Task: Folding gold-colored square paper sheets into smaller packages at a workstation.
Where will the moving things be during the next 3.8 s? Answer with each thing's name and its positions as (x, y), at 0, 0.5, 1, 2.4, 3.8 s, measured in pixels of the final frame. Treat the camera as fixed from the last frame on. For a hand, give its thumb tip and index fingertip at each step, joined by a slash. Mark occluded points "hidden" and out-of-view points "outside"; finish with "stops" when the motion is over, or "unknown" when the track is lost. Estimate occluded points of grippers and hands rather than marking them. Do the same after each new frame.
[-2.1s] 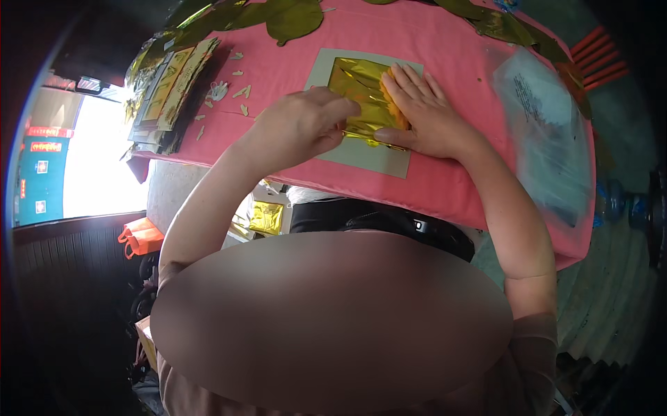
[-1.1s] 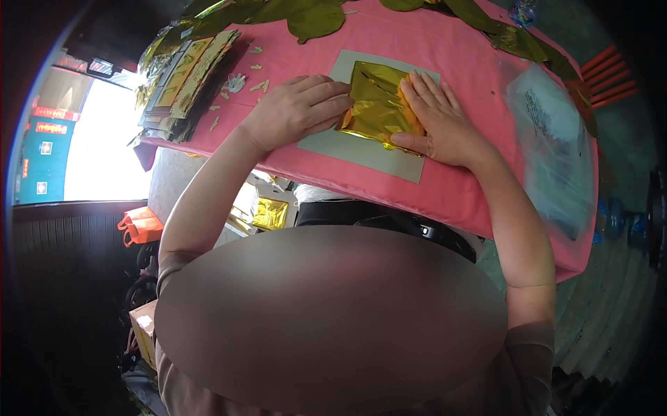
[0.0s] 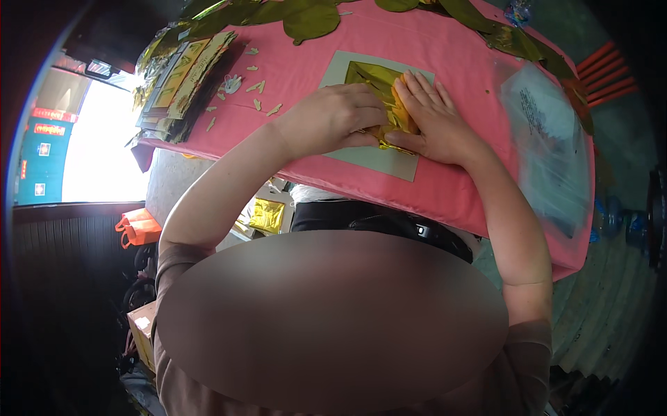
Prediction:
folded gold foil sheet: (381, 99) (384, 98) (383, 95) (379, 102) (400, 110)
left hand: (374, 142)/(384, 121) (375, 146)/(381, 123) (380, 141)/(378, 127) (348, 146)/(366, 129) (383, 136)/(393, 82)

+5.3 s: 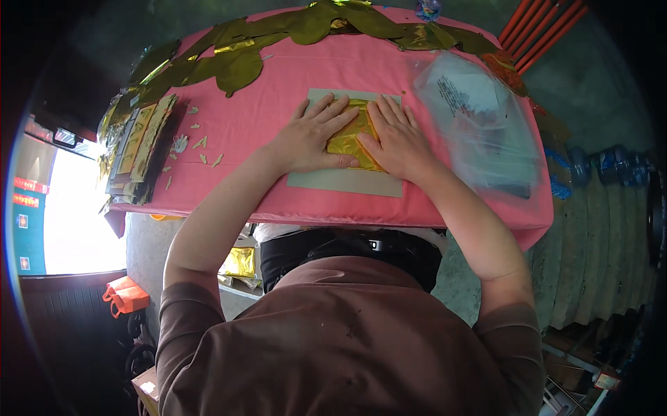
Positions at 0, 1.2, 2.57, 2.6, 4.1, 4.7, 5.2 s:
folded gold foil sheet: (354, 133) (346, 124) (349, 136) (350, 137) (345, 152) (358, 130) hidden
clear plastic bag with warning text: (479, 125) (475, 127) (239, 106) (243, 109) (249, 132) stops
left hand: (351, 164)/(355, 109) (476, 144)/(475, 134) (243, 143)/(245, 130) (248, 149)/(250, 135) (469, 52)/(450, 35) (441, 111)/(435, 85) (278, 144)/(277, 117)
right hand: (361, 135)/(376, 101) (352, 142)/(368, 105) (359, 138)/(372, 104) (358, 138)/(371, 104) (350, 140)/(362, 106) (358, 141)/(363, 115) unknown

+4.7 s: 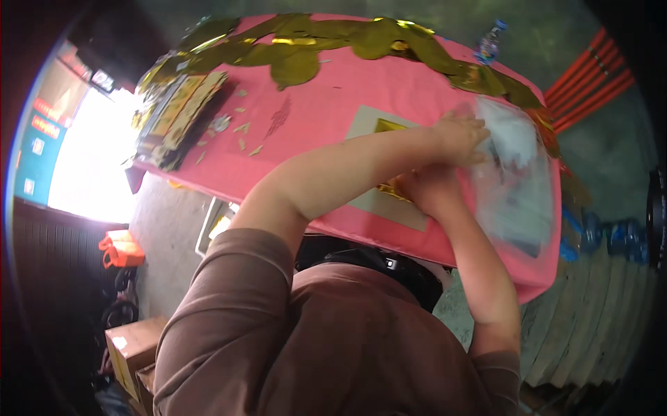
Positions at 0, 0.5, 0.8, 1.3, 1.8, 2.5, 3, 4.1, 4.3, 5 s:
grey backing card: (388, 168) (388, 168) (388, 168) (388, 168) (374, 163) hidden hidden (372, 163) hidden hidden
left hand: (476, 156)/(476, 128) (317, 150)/(322, 123) (343, 131)/(347, 117) (368, 113)/(361, 103) (354, 112)/(355, 104) (334, 123)/(327, 116) (337, 125)/(330, 119) (339, 133)/(339, 125) (334, 137)/(331, 129) (339, 141)/(339, 130)

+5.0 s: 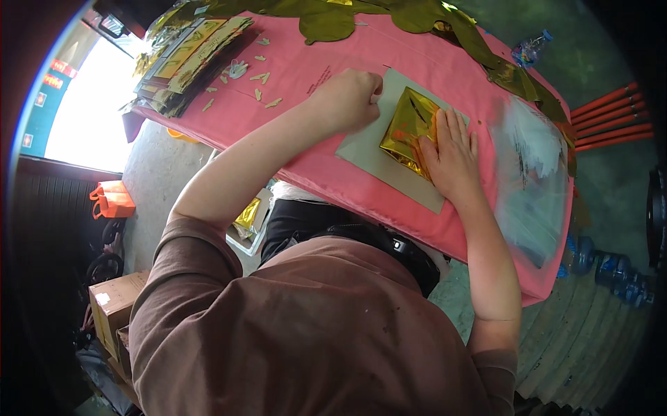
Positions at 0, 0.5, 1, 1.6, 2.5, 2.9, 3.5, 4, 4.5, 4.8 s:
folded gold foil sheet: (414, 134) (414, 135) (411, 136) (419, 138) (423, 140) (420, 136) (377, 110) (379, 115) (386, 120) (385, 119)
grey backing card: hidden hidden (404, 139) (407, 140) (411, 142) (404, 139) (366, 121) (368, 120) stops
clear plastic bag with warning text: (328, 96) (338, 100) (339, 104) (342, 105) (350, 110) (355, 110) (359, 117) (368, 120) stops
left hand: (371, 107)/(372, 96) (393, 112)/(397, 100) (389, 123)/(397, 116) (389, 124)/(393, 123) (399, 127)/(400, 112) (404, 131)/(406, 116) (394, 134)/(402, 108) (377, 142)/(393, 98) stops

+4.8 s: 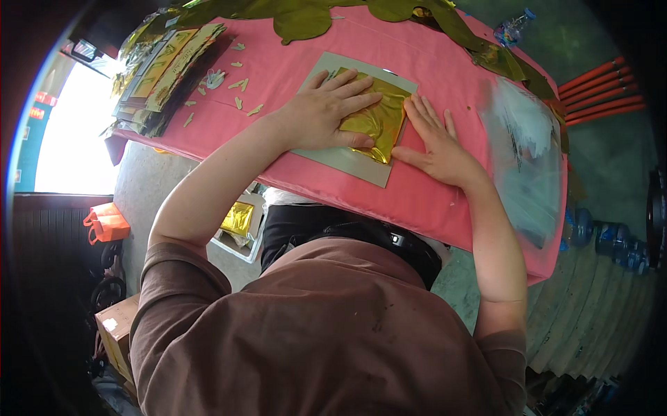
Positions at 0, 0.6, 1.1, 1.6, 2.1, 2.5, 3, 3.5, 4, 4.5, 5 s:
folded gold foil sheet: (371, 114) (369, 115) (350, 107) (350, 106) (356, 107) (353, 103) (347, 100) (340, 98) (335, 97) (342, 101) (339, 106)
grey backing card: (357, 119) (356, 118) (340, 112) (340, 111) (342, 111) (339, 105) (337, 99) (327, 98) (326, 96) (334, 99) (330, 104)
clear plastic bag with warning text: (357, 119) (358, 118) (350, 114) (349, 113) (350, 114) (347, 110) (345, 106) (333, 103) (331, 103) (337, 105) (333, 109)
left hand: (362, 141)/(377, 93) (365, 142)/(377, 92) (373, 146)/(382, 93) (371, 150)/(380, 91) (365, 151)/(383, 93) (335, 149)/(370, 105) (355, 186)/(372, 151) (358, 187)/(374, 158) (333, 186)/(338, 168) (377, 198)/(387, 159) (372, 195)/(387, 156)

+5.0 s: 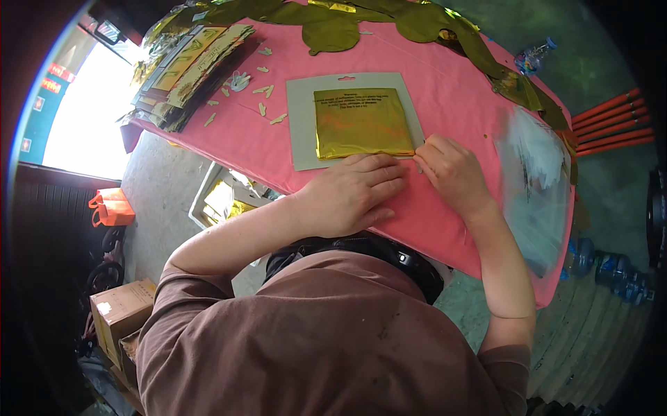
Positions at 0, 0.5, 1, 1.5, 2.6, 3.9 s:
folded gold foil sheet: (363, 124) (356, 123) (355, 126) (383, 143) (393, 135) (382, 132)
grey backing card: (354, 121) (345, 120) (347, 124) (378, 137) (387, 132) (375, 128)
clear plastic bag with warning text: (356, 126) (347, 125) (348, 128) (378, 140) (387, 134) (375, 132)
left hand: (387, 215)/(405, 179) (387, 213)/(408, 179) (341, 76)/(333, 66) (385, 89)/(378, 84) (377, 95)/(375, 81) (379, 228)/(403, 197)
right hand: (420, 158)/(425, 156) (418, 153)/(423, 154) (415, 155)/(419, 156) (432, 85)/(428, 89) (439, 109)/(441, 103) (420, 179)/(416, 170)

